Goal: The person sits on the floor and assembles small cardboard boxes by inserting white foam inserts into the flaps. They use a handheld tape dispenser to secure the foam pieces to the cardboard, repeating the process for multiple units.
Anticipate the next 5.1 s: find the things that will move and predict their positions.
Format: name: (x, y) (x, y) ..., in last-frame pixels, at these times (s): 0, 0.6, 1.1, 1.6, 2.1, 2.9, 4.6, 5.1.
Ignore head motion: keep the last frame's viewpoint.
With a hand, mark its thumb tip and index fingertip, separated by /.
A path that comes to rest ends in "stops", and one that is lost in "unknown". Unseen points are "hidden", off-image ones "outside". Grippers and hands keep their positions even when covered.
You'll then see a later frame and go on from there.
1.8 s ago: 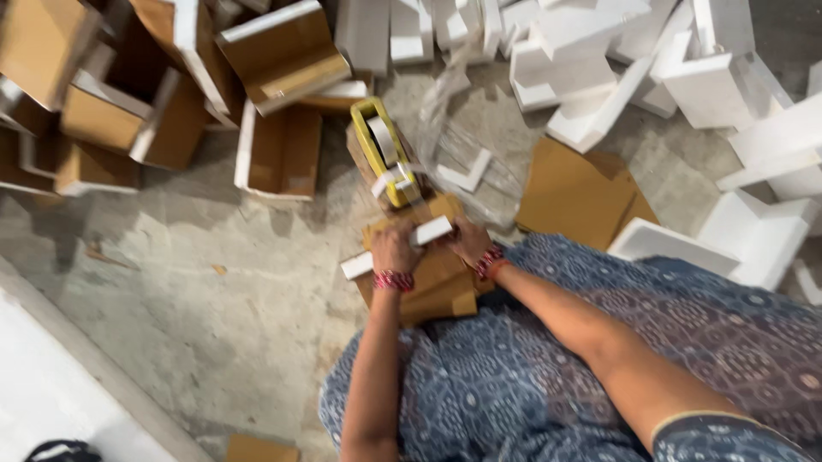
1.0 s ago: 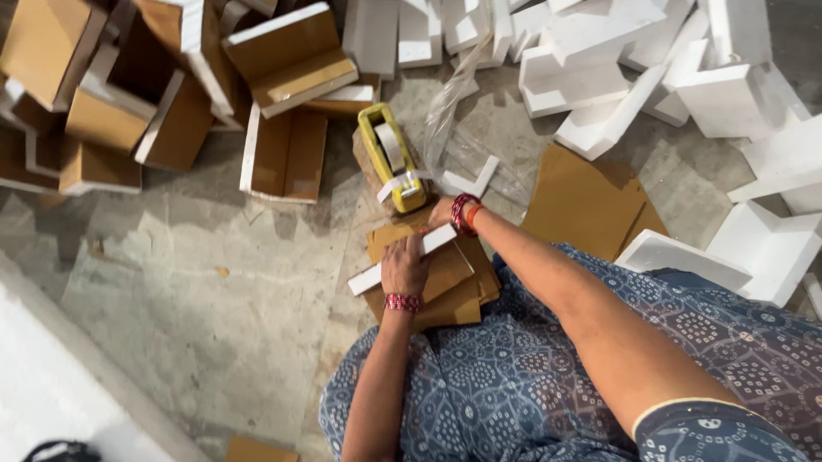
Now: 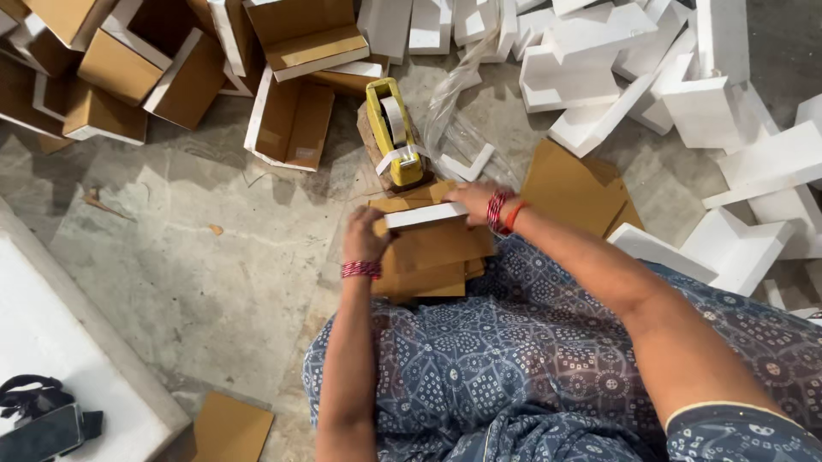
cardboard-covered foam corner piece: (426, 231) (467, 212) (475, 212) (468, 212) (472, 220) (473, 232) hidden hidden
white foam corner piece: (771, 167) (771, 167) (771, 167) (771, 167) (771, 167) (771, 167) (723, 151) (460, 276)
creased brown cardboard sheet: hidden hidden hidden hidden hidden hidden (432, 255) (429, 228)
left hand: (397, 231)/(382, 216) (426, 223)/(423, 200) (428, 226)/(428, 201) (433, 222)/(422, 212) (435, 224)/(419, 221) (443, 244)/(430, 220) (426, 273)/(417, 215) (415, 249)/(392, 211)
right hand: (464, 224)/(445, 195) (415, 173)/(426, 176) (443, 231)/(439, 232) (437, 206)/(443, 212) (410, 199)/(426, 199) (481, 212)/(481, 207) (776, 171)/(802, 140) (477, 250)/(467, 246)

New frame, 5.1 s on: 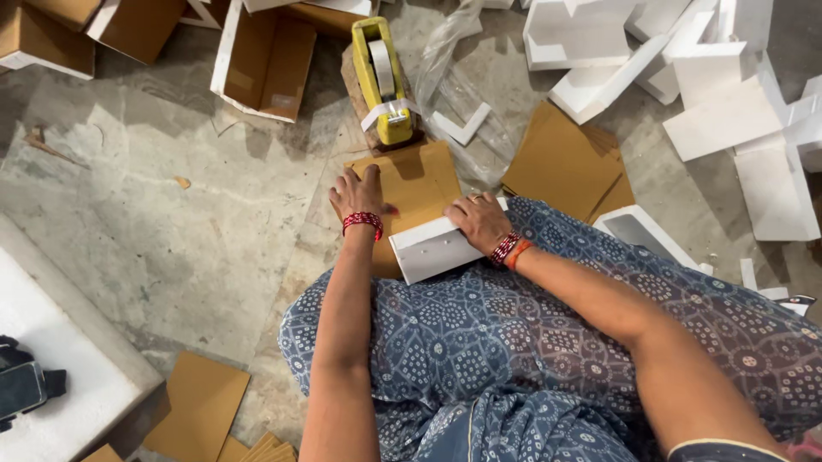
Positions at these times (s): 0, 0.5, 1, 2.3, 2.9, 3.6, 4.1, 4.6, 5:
white foam corner piece: (439, 244) (414, 233) (413, 222) (437, 201) (519, 198) (405, 164) (414, 170) (395, 169) (406, 196)
creased brown cardboard sheet: (411, 190) (410, 176) (396, 166) (418, 157) (480, 149) (366, 137) (378, 141) (351, 143) (393, 147)
bunch of brown cardboard sheets: hidden hidden hidden hidden (247, 427) outside (249, 439) (245, 422) (234, 255)
left hand: (394, 211)/(373, 168) (387, 171)/(377, 159) (404, 194)/(396, 187) (407, 201)/(409, 178) (524, 160)/(517, 122) outside (260, 450)/outside (280, 436)/(283, 428) (268, 334)/(259, 320)
right hand: (459, 218)/(450, 213) (435, 217)/(421, 213) (418, 192)/(402, 167) (554, 178)/(562, 139) (526, 181)/(532, 158) (424, 153)/(427, 126) (431, 161)/(433, 134) (414, 158)/(417, 133) (409, 159)/(401, 150)

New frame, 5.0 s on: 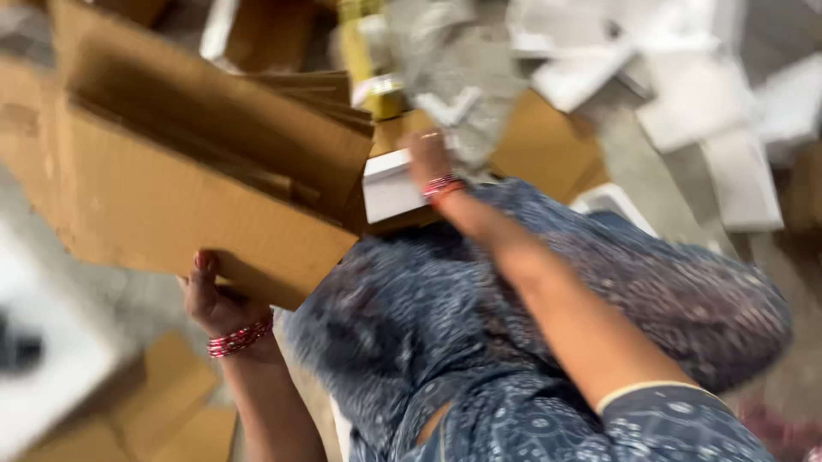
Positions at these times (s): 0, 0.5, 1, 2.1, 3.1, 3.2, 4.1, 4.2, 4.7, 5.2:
white foam corner piece: (396, 184) (398, 184) (400, 189) (417, 189) (418, 158) (416, 159) (394, 145) (390, 149) (393, 152) (386, 154)
creased brown cardboard sheet: (401, 133) (418, 136) (412, 132) (412, 137) (410, 126) (406, 130) (396, 121) (396, 125) (405, 130) (405, 133)
bunch of brown cardboard sheets: (205, 173) (561, 161) (553, 185) stops
brown cardboard liner sheet: hidden hidden hidden (531, 171) (425, 188) (425, 191) (414, 178) (414, 182) (408, 189) (410, 189)
left hand: (211, 263)/(208, 246) (551, 168)/(532, 164) (392, 170)/(405, 129) (392, 173)/(393, 155) (393, 159)/(399, 148) (392, 161)/(398, 150) (410, 158)/(414, 139) (410, 158)/(416, 137) (405, 163)/(415, 143) (402, 167)/(410, 145)
right hand: (411, 151)/(407, 139) (423, 157)/(423, 156) (410, 155)/(409, 155) (559, 186)/(576, 170) (446, 157)/(454, 136) (456, 159)/(460, 122) (422, 79)/(438, 97) (416, 80)/(431, 92) (436, 183)/(436, 187) (454, 147)/(453, 145)

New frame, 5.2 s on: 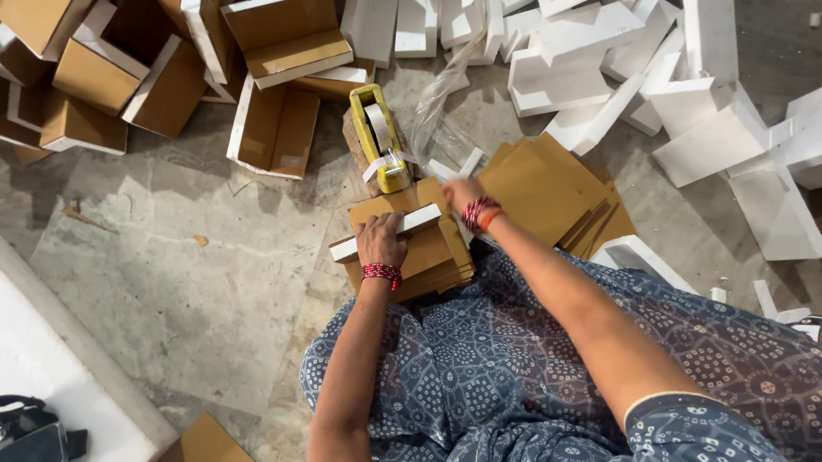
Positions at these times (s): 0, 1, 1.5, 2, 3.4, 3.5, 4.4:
white foam corner piece: (388, 231) (390, 226) (411, 223) (444, 204) (457, 211) (456, 212) (450, 212)
creased brown cardboard sheet: (396, 207) (390, 203) (405, 205) (435, 231) (447, 239) stops
left hand: (406, 235)/(404, 215) (409, 225)/(406, 205) (379, 235)/(374, 221) (410, 224)/(402, 207) (405, 231)/(406, 220) (401, 234)/(405, 221) (411, 223)/(396, 200)
right hand: (445, 193)/(442, 192) (426, 190)/(431, 181) (459, 221)/(450, 208) (388, 156)/(397, 159) (395, 185)/(404, 190) (398, 186)/(398, 191) (435, 223)/(439, 203)

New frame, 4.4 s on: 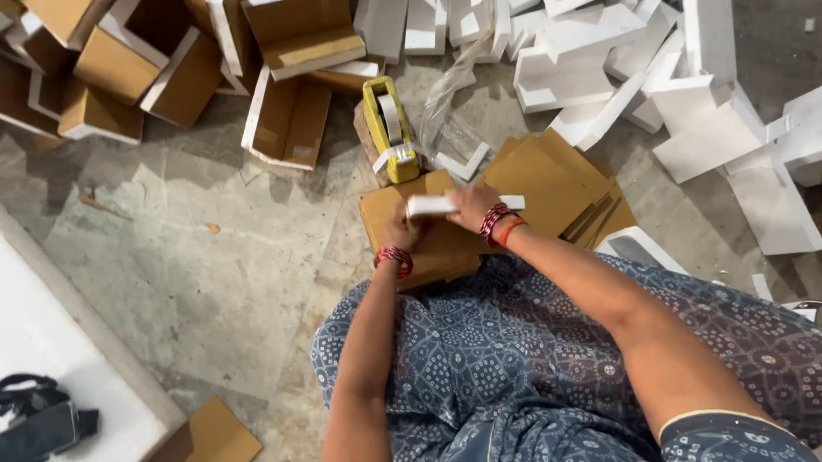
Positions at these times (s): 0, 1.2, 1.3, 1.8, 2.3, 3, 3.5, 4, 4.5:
white foam corner piece: (462, 205) (385, 212) (387, 213) (388, 218) (390, 216) (393, 216) (396, 211) (446, 192) (455, 191)
creased brown cardboard sheet: (456, 234) (409, 234) (412, 235) (414, 241) (421, 233) (421, 234) (406, 238) (444, 222) (465, 216)
left hand: (424, 216)/(409, 193) (404, 209)/(411, 193) (404, 210)/(412, 195) (407, 215)/(410, 200) (409, 216)/(408, 196) (419, 215)/(414, 196) (369, 230)/(364, 211) (419, 214)/(406, 193) (416, 214)/(409, 193)
right hand: (448, 216)/(452, 196) (432, 201)/(436, 205) (438, 221)/(440, 225) (428, 219)/(442, 210) (402, 170)/(411, 178) (437, 185)/(438, 182) (436, 207)/(426, 195) (398, 142)/(415, 146) (430, 219)/(429, 225)

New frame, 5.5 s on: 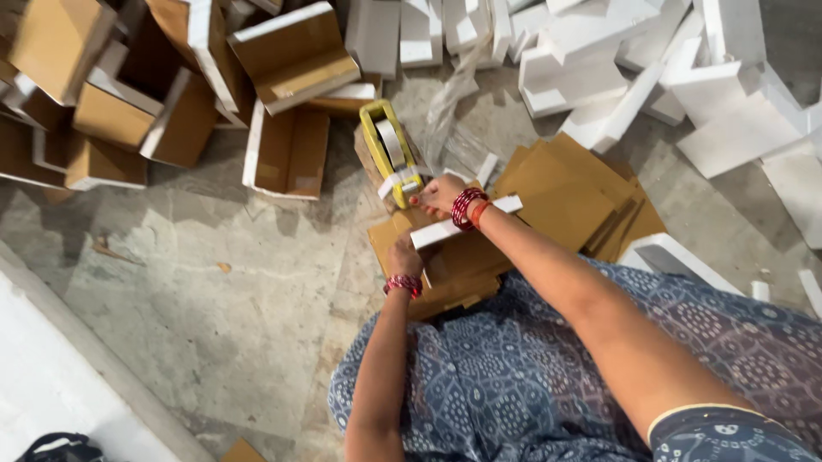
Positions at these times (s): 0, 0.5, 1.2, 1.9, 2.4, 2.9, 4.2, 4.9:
white foam corner piece: (465, 222) (470, 224) (482, 245) hidden hidden hidden hidden hidden
creased brown cardboard sheet: (462, 254) (465, 258) (482, 279) hidden hidden hidden hidden hidden
white foam corner piece: (595, 28) (595, 28) (595, 28) (595, 28) (596, 37) (616, 92) (448, 274) (441, 255)
creased brown cardboard sheet: hidden hidden hidden (494, 280) (492, 293) (494, 290) (429, 226) (413, 223)
left hand: (435, 238)/(421, 230) (435, 242)/(410, 231) (445, 275)/(430, 254) (460, 288)/(437, 231) (459, 297)/(437, 245) (466, 291)/(445, 245) (391, 229)/(384, 222) (409, 259)/(406, 240)
right hand: (410, 197)/(420, 199) (427, 229)/(439, 225) (487, 241)/(489, 238) (587, 83)/(579, 71) (569, 71)/(566, 55) (653, 93)/(653, 82) (448, 260)/(434, 258) (428, 234)/(401, 219)

